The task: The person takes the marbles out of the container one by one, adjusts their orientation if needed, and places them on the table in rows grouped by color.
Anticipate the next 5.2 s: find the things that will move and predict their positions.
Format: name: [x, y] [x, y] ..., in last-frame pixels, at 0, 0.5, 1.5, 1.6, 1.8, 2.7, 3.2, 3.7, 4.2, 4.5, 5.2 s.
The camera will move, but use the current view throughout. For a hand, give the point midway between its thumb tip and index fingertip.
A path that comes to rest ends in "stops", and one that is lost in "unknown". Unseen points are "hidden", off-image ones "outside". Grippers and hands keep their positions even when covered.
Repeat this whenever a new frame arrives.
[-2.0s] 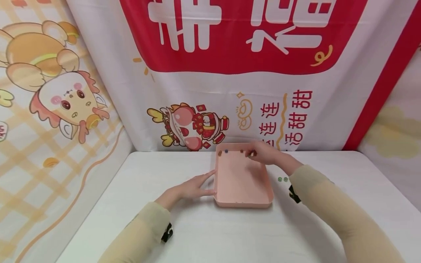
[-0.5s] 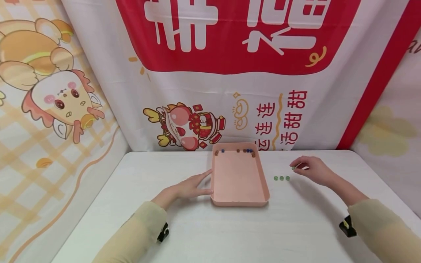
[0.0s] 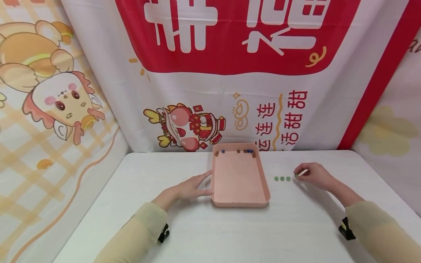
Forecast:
right hand: [291, 176] [291, 179] [290, 179] [290, 179] [291, 180] [268, 157] [256, 152] [249, 156] stops

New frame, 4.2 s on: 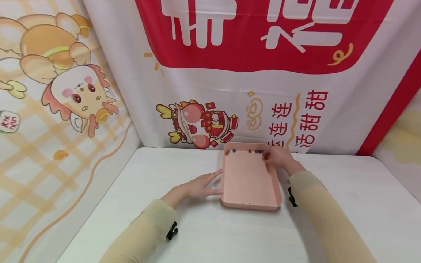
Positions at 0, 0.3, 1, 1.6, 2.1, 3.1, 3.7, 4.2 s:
brown marble: [265, 157] [265, 157] [265, 155] [275, 153] [293, 165] [295, 186] [292, 189] [290, 189]
right hand: [261, 159] [261, 160] [261, 158] [271, 154] [288, 166] [291, 187] [287, 189] [286, 190]

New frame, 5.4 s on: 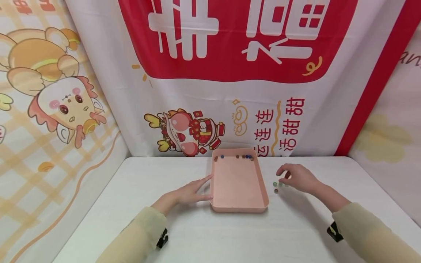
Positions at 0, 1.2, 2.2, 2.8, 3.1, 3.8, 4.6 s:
brown marble: [252, 159] hidden [252, 159] [252, 158] [253, 157] [261, 163] [288, 175]
right hand: [274, 179] [248, 159] [248, 162] [248, 160] [249, 159] [257, 165] [283, 176]

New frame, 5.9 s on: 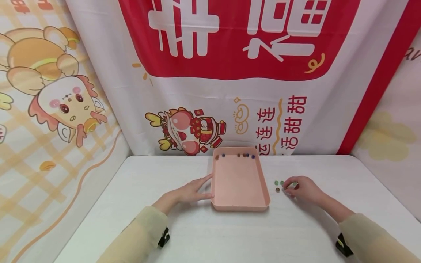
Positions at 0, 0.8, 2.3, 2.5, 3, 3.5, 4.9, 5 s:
right hand: [281, 190] [280, 191] [240, 155] [236, 156] [234, 160] [234, 159] [242, 160] [242, 159]

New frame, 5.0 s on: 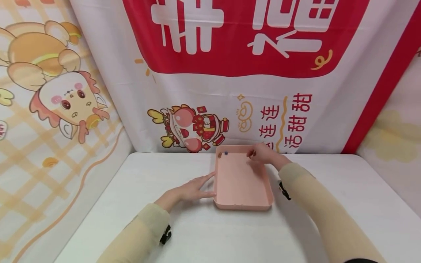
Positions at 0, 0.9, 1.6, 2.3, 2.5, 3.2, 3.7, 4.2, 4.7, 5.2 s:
brown marble: [249, 156] [257, 166] [289, 178] [294, 187] stops
right hand: [245, 157] [255, 169] [285, 179] [290, 188] [290, 190] [290, 191] [288, 178] [263, 159] [244, 154] [244, 155]

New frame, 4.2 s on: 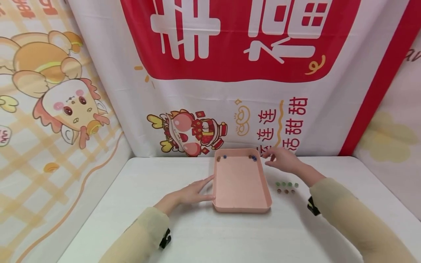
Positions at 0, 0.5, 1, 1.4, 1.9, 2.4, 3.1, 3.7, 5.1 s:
brown marble: [251, 156] [250, 157] [249, 157] [250, 158] [250, 159] [253, 155] [262, 155] [288, 169] [299, 191]
right hand: [261, 161] [243, 157] [242, 158] [245, 159] [247, 162] [247, 156] [258, 156] [283, 171] [296, 192]

